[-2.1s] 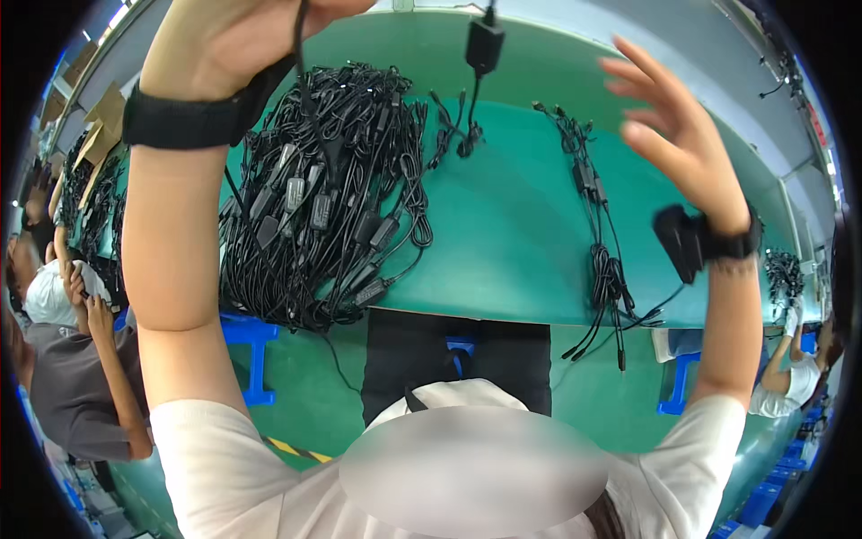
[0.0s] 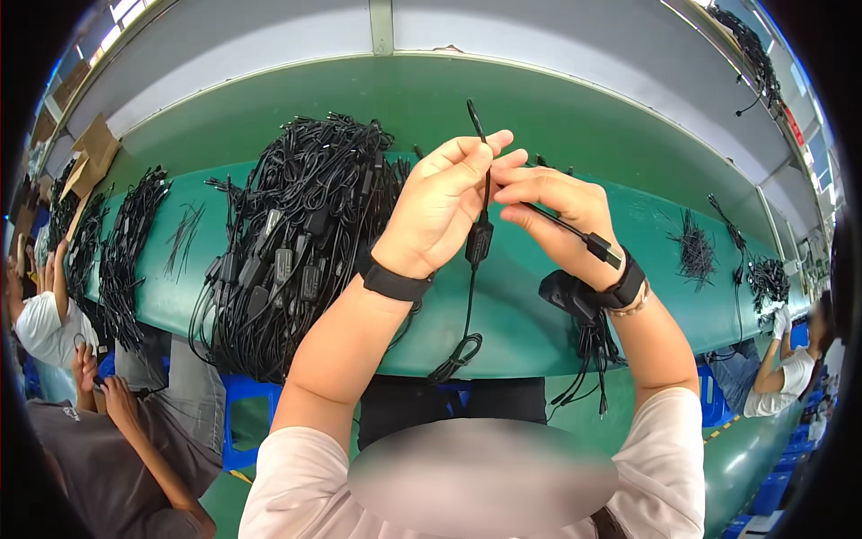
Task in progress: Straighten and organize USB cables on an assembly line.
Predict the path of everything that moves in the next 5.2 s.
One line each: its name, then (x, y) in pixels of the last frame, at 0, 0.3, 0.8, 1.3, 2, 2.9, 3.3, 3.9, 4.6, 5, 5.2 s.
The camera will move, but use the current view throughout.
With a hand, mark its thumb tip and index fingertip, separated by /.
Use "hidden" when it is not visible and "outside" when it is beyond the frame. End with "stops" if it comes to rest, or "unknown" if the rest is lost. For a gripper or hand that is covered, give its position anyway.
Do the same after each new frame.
black USB cable with inline box: (478, 243) (454, 246) (467, 269) (484, 272) (471, 271) (528, 306) (504, 283) (470, 280) (475, 289) (500, 284) (489, 280)
left hand: (485, 143)/(492, 141) (456, 144)/(457, 128) (512, 188)/(507, 150) (513, 178)/(515, 165) (500, 175)/(512, 186) (599, 216)/(601, 200) (560, 207)/(566, 211) (543, 217)/(540, 229) (524, 215)/(519, 241) (519, 196)/(518, 223) (507, 194)/(506, 221)
right hand: (519, 211)/(513, 191) (530, 229)/(532, 211) (526, 183)/(525, 168) (542, 148)/(542, 126) (574, 199)/(581, 188) (646, 223)/(650, 207) (575, 180)/(572, 159) (527, 189)/(520, 186) (533, 195)/(525, 187) (709, 257)/(709, 259) (697, 258)/(702, 257)

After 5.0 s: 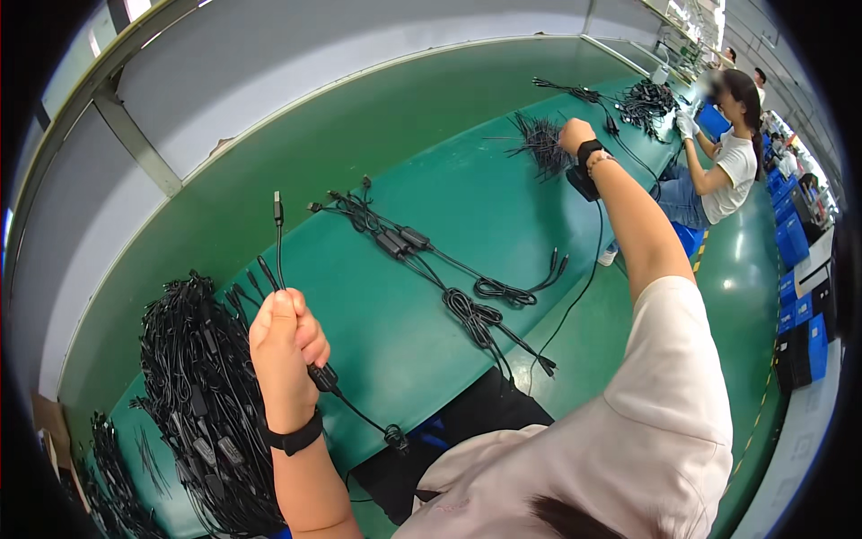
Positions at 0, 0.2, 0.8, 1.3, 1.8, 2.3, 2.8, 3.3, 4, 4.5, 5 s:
black twist tie: hidden hidden (561, 128) (325, 282) (280, 310) (312, 299) (317, 282) (307, 307) (292, 302) (291, 305) (279, 301)
left hand: (277, 291)/(296, 313) (269, 296)/(287, 317) (280, 286)/(297, 307) (307, 291)/(320, 308) (291, 302)/(330, 322) (308, 320)/(343, 351) (308, 299)/(314, 293) (283, 296)/(295, 290) (277, 300)/(289, 305) (265, 301)/(280, 301) (265, 300)/(279, 308)
right hand: (557, 135)/(559, 136) (548, 145)/(551, 140) (573, 128)/(568, 124) (352, 265)/(343, 254) (332, 296)/(311, 280) (337, 289)/(308, 306) (321, 277)/(325, 284) (312, 315)/(318, 312) (310, 301)/(302, 302) (298, 305)/(293, 297) (316, 307)/(291, 299)

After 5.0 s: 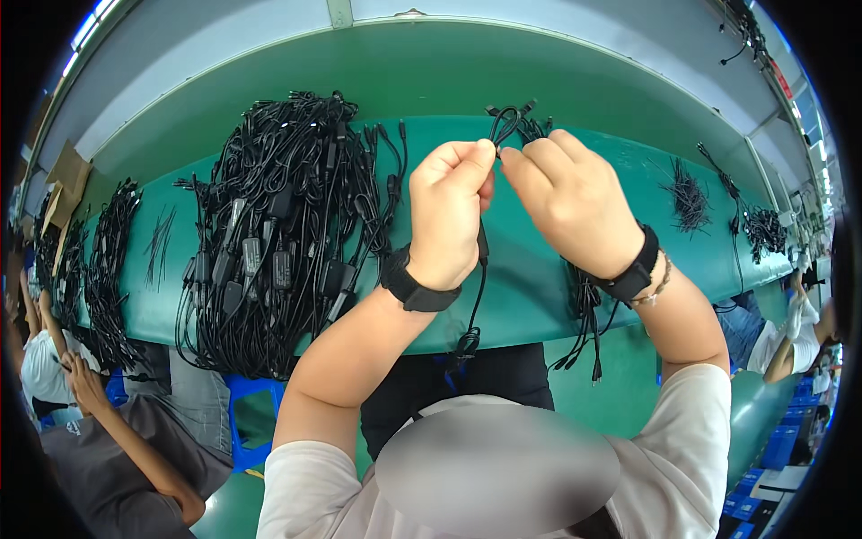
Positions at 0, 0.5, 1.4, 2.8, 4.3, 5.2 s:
black USB cable with inline box: (481, 243) (478, 239) (480, 239) (484, 229) (487, 248) (588, 191)
black twist tie: (498, 154) (499, 152) (503, 149) (504, 161) (522, 152) hidden
left hand: (486, 143)/(491, 159) (489, 142)/(496, 157) (490, 138)/(498, 155) (484, 134)/(503, 134) (531, 167)/(538, 151) (559, 73)/(558, 87)
right hand: (524, 182)/(518, 159) (524, 157)/(521, 165) (525, 153)/(529, 143) (508, 148)/(503, 175) (558, 143)/(543, 113) (629, 309)/(600, 256)

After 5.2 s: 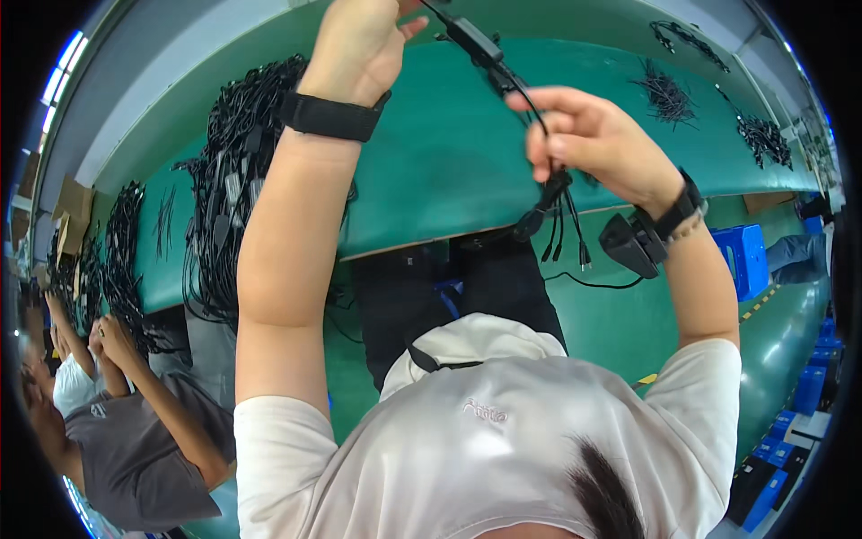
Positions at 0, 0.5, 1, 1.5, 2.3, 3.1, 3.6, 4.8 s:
black USB cable with inline box: (474, 43) (517, 86) stops
black USB cable with inline box: (349, 113) (349, 113) (349, 113) (349, 113) (349, 113) (349, 113) (349, 111) (222, 56)
left hand: outside (466, 32)/(447, 39) unknown
right hand: (556, 142)/(518, 105) (555, 95)/(551, 81) unknown

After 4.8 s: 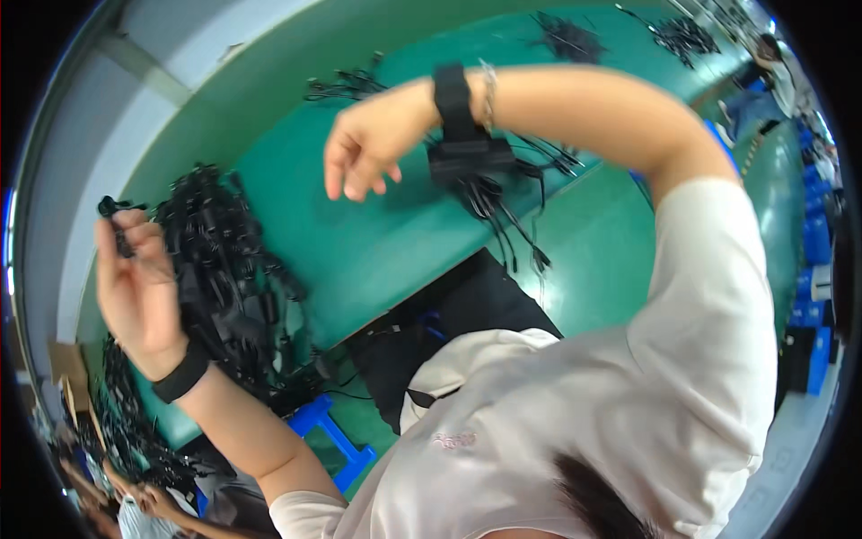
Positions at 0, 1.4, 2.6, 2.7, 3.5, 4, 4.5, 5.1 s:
black USB cable with inline box: (124, 236) (375, 239) (398, 239) (393, 224) (485, 281) (476, 273) (465, 278) (450, 280)
black USB cable with coiled end: (280, 276) (280, 276) (280, 276) (280, 276) (280, 276) (303, 228) (282, 227) (265, 224)
left hand: (97, 222)/(111, 214) (367, 217)/(372, 222) (409, 255)/(402, 260) (404, 238)/(396, 244) (241, 284)/(228, 282) (324, 257)/(309, 247) (298, 259)/(279, 244) (280, 262)/(269, 251)
right hand: (354, 191)/(344, 191) (523, 139)/(525, 138) (554, 70)/(557, 72) (533, 114)/(531, 112) (479, 269)/(485, 279) (475, 260)/(479, 270) (462, 262)/(473, 269) (442, 265)/(454, 272)

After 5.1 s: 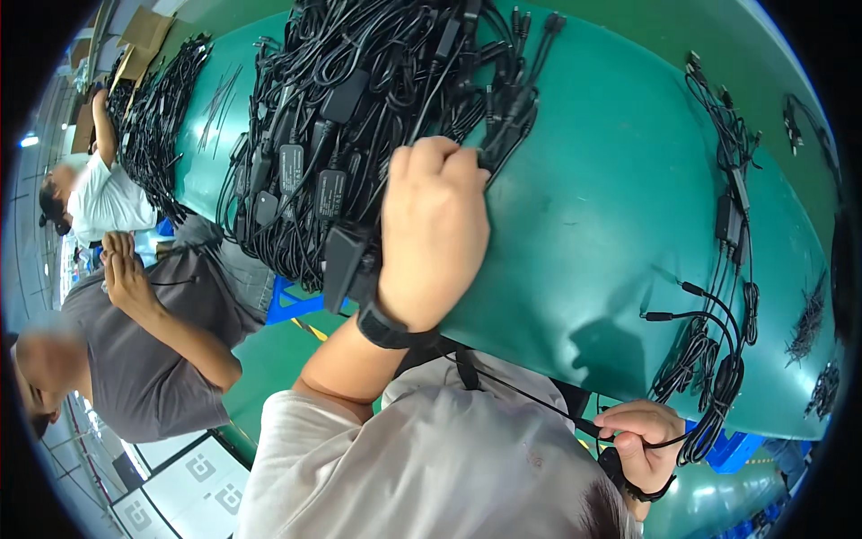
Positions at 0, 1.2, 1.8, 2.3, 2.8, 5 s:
black USB cable with inline box: (606, 433) outside outside outside hidden (394, 470)
black USB cable with coiled end: (508, 121) hidden hidden hidden (520, 145) (520, 145)
left hand: (481, 188)/(481, 160) outside outside unknown
right hand: (621, 439)/(613, 422) outside unknown

